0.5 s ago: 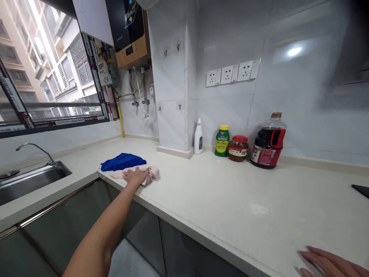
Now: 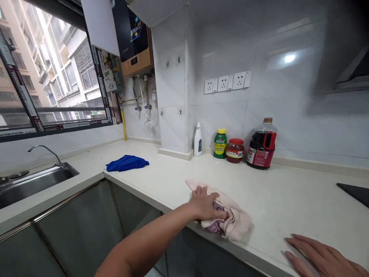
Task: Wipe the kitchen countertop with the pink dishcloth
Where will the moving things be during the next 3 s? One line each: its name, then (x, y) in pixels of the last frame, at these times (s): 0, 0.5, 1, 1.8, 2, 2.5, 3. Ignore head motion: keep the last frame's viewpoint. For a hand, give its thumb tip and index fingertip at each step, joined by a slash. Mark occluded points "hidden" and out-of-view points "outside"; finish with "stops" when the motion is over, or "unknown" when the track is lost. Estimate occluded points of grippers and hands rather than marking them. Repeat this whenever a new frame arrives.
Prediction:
pink dishcloth with purple trim: (224, 213) (201, 211) (215, 235) outside outside outside outside
left hand: (228, 218)/(218, 194) (198, 218)/(190, 198) (213, 260)/(209, 234) outside outside (220, 271)/outside (204, 265)/(202, 249)

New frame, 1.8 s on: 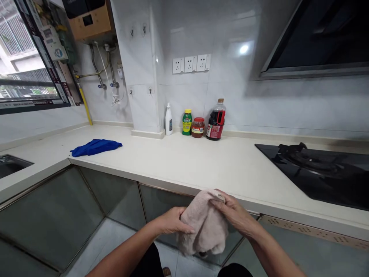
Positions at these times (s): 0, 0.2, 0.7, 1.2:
pink dishcloth with purple trim: (204, 223) (202, 222) (191, 225) (170, 221)
left hand: (197, 236)/(196, 224) (191, 237)/(188, 231) (181, 206)/(184, 216) (169, 203)/(169, 197)
right hand: (209, 200)/(205, 203) (218, 191)/(214, 195) (209, 202)/(202, 197) (208, 211)/(199, 205)

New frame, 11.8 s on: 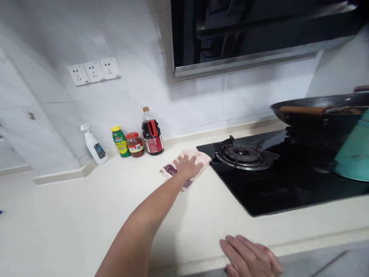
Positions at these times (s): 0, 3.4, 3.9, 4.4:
pink dishcloth with purple trim: (186, 167) (117, 270) outside (120, 270)
left hand: (203, 163)/(196, 158) outside/(135, 243) outside/(11, 264) outside/(126, 260)

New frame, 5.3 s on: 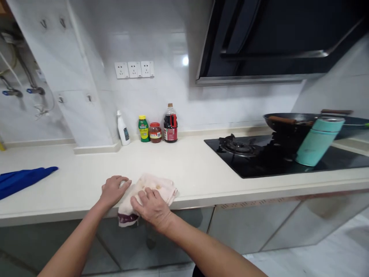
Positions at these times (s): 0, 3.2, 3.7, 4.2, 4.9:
pink dishcloth with purple trim: (146, 195) (288, 163) (270, 162) (255, 162) (171, 190)
right hand: (138, 204)/(132, 198) (295, 166)/(295, 156) unknown

